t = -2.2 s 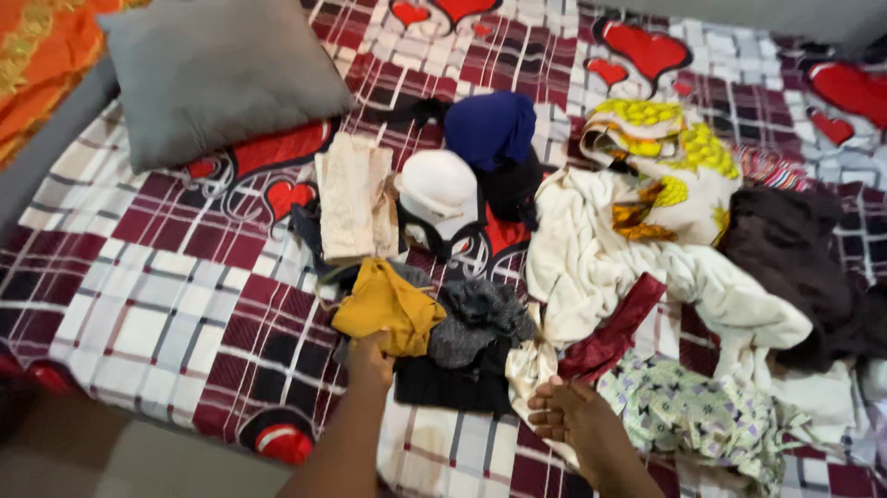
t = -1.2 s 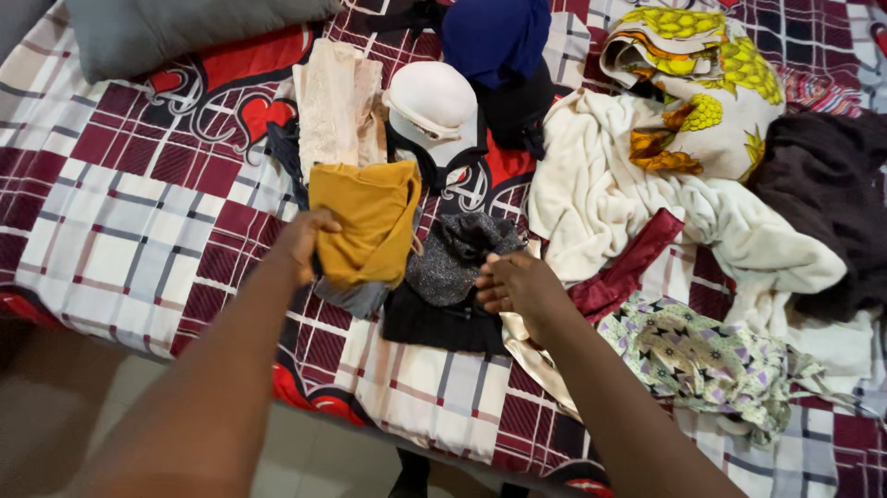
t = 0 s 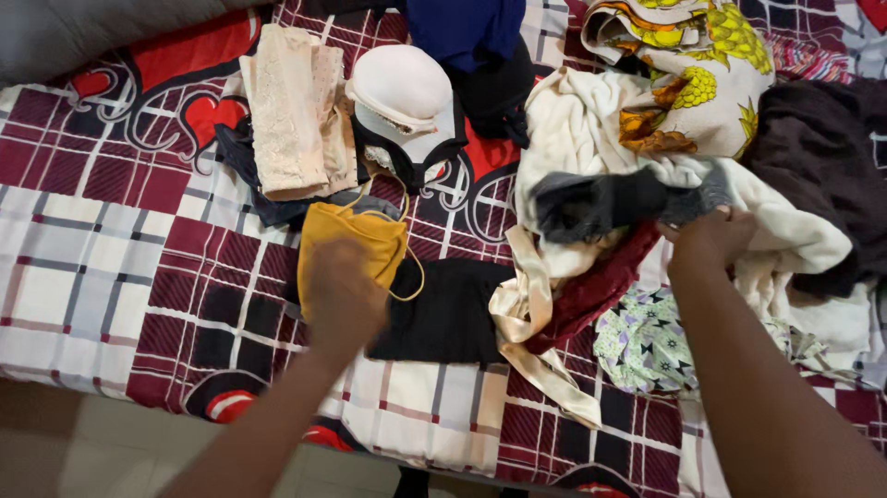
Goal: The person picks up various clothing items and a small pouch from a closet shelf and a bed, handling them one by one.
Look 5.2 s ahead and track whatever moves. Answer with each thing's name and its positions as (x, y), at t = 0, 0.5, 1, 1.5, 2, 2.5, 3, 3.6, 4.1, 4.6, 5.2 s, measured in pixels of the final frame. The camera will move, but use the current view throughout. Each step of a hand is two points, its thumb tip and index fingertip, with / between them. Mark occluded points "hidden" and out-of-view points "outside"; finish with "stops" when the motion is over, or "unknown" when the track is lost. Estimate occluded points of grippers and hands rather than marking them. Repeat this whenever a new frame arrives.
folded black garment: (441, 313) (431, 319) (489, 325) (337, 267) (360, 257) (363, 300) stops
black and speckled gray garment: (624, 202) (625, 205) (625, 205) (625, 205) (625, 205) (662, 208) outside outside outside (882, 263) outside
left hand: (371, 285)/(366, 256) (436, 341)/(401, 355) (462, 326)/(440, 296) (319, 251)/(298, 226) (365, 255)/(348, 211) (579, 270)/(593, 217) outside unknown
right hand: (657, 225)/(680, 223) (443, 312)/(449, 256) (500, 311)/(490, 299) (362, 279)/(383, 254) (458, 257)/(463, 244) (685, 216)/(689, 183) outside unknown

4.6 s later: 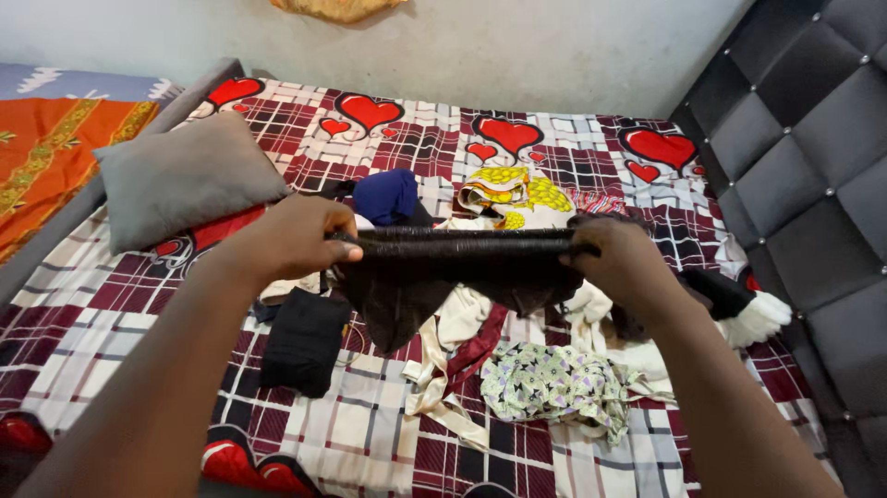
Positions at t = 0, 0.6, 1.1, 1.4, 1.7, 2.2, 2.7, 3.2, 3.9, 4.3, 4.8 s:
black and speckled gray garment: (455, 273) (439, 268) (420, 322) (430, 278) (398, 268) (336, 295) (309, 351) (291, 332) (302, 340) stops
green floral top: (557, 387) (557, 387) (557, 387) (557, 387) (557, 387) (557, 387) (557, 387) (557, 387) (557, 387) (557, 387) (534, 389)
cream satin ribbon: (437, 387) (437, 387) (437, 387) (437, 387) (437, 387) (437, 387) (437, 387) (437, 387) (437, 387) (427, 367) (421, 370)
left hand: (354, 260)/(340, 245) (316, 239)/(323, 222) (398, 230)/(412, 237) (335, 244)/(379, 258) (338, 246)/(400, 256) (338, 286)/(330, 269) (298, 346)/(289, 351) (261, 319)/(263, 310) (314, 342)/(319, 338) (385, 373)/(389, 376) (445, 374)/(449, 378)
right hand: (565, 266)/(572, 245) (562, 240)/(550, 228) (423, 238)/(414, 238) (453, 227)/(435, 229) (439, 239)/(405, 237) (398, 279)/(410, 268) (345, 334)/(335, 336) (322, 324)/(319, 325) (463, 359)/(476, 351) (427, 407)/(432, 392) (566, 384)/(564, 363)

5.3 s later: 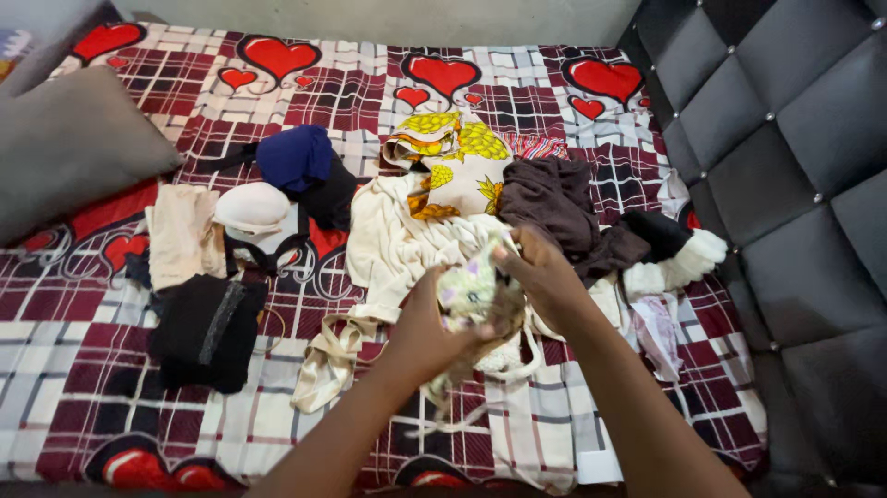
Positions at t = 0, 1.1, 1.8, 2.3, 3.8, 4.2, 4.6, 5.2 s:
green floral top: (474, 297) (412, 191) (298, 276) (302, 325) (191, 394) (206, 325) (212, 314) (198, 323)
left hand: (483, 326)/(445, 271) (225, 262)/(228, 253) (256, 284)/(285, 272) (266, 322)/(298, 329) (167, 410)/(163, 393) (137, 317)/(127, 308) (198, 349)/(198, 316) (213, 323)/(216, 317)
right hand: (498, 253)/(497, 247) (420, 180)/(415, 168) (333, 286)/(325, 281) (330, 327)/(338, 317) (227, 351)/(208, 360) (224, 320)/(236, 316) (246, 324)/(254, 315) (345, 304)/(338, 311)

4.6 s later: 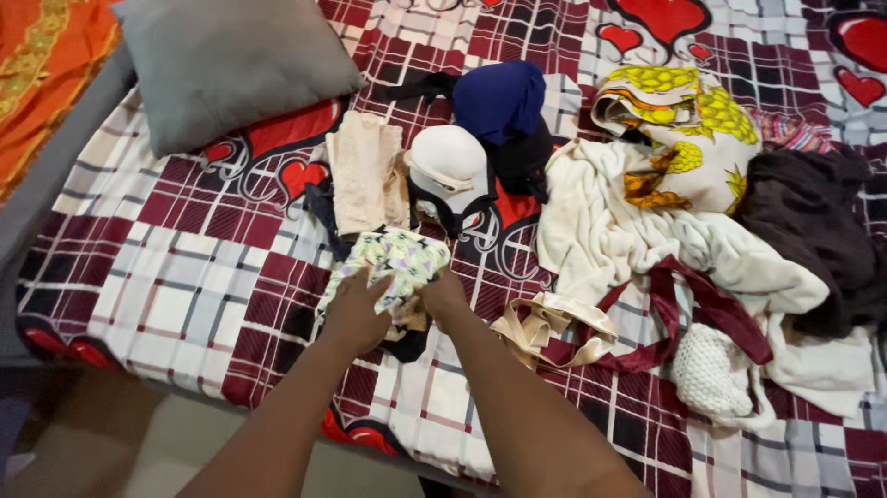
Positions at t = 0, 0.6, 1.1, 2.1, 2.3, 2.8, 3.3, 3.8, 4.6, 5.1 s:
green floral top: (388, 270) (374, 277) (374, 277) (374, 277) (374, 277) (374, 277) (374, 277) (374, 277) (374, 277) (424, 253)
black and white ruffled garment: outside outside outside outside outside (797, 277) (581, 330) (493, 350) (397, 279) (384, 270)
left hand: (387, 312)/(387, 274) (412, 290)/(411, 281) (599, 340)/(591, 335) (684, 346)/(676, 350) (723, 337)/(716, 344) (744, 280)/(730, 257) (593, 354)/(586, 340) (489, 359)/(466, 328) (401, 308)/(383, 256) (377, 293)/(368, 245)
right hand: (418, 287)/(424, 277) (532, 289)/(519, 294) (788, 352)/(783, 350) outside outside outside (647, 330)/(656, 300) (517, 356)/(503, 322) (464, 269)/(451, 291) (443, 265)/(402, 274)

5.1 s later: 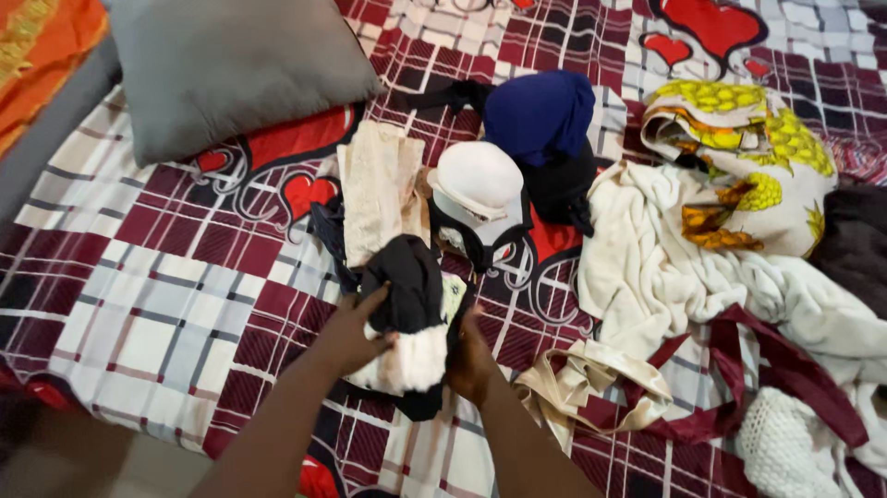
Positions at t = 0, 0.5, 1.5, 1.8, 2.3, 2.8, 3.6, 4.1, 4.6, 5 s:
green floral top: (452, 293) (426, 294) outside outside hidden hidden hidden hidden hidden hidden
black and white ruffled garment: (405, 311) (376, 323) outside hidden hidden hidden hidden hidden hidden hidden
left hand: (396, 340)/(387, 282) (376, 354)/(356, 295) outside outside unknown
right hand: (473, 308)/(424, 314) (439, 317)/(397, 335) outside outside unknown

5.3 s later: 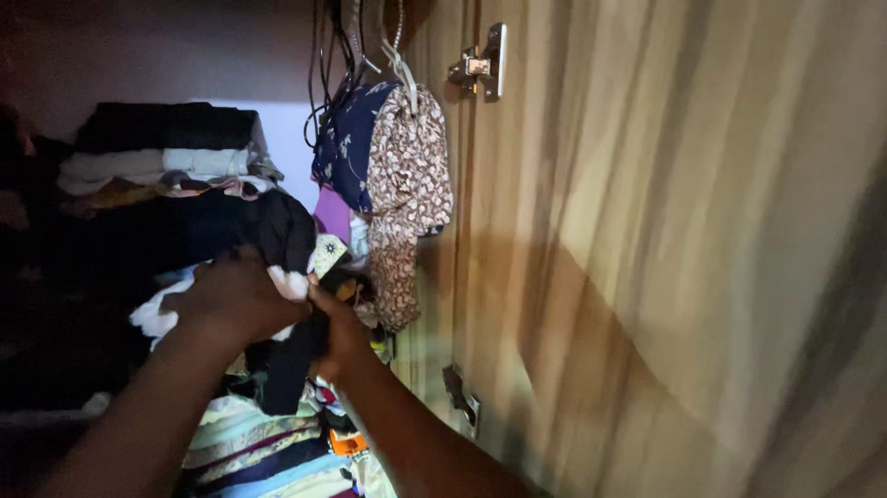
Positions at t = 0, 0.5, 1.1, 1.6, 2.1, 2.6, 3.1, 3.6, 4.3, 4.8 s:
green floral top: (327, 253) (312, 235) (299, 237) (304, 211) (304, 214) (305, 218) (306, 222) (306, 222) hidden hidden
black and white ruffled garment: (277, 253) (271, 236) (313, 173) (325, 163) (306, 174) (316, 180) (298, 197) (298, 197) hidden hidden
left hand: (308, 296)/(243, 257) (307, 272)/(261, 256) (343, 217)/(311, 169) (313, 197)/(314, 151) (307, 188)/(309, 178) (325, 211)/(315, 182) (285, 239)/(283, 217) (230, 318)/(227, 307) (311, 474)/(296, 479) outside
right hand: (315, 283)/(294, 283) (309, 262)/(288, 269) (344, 214)/(331, 217) (348, 194)/(343, 196) (312, 222)/(302, 219) (320, 258)/(308, 271) (327, 269)/(314, 275) (317, 296)/(322, 296) (391, 449)/(396, 431) outside

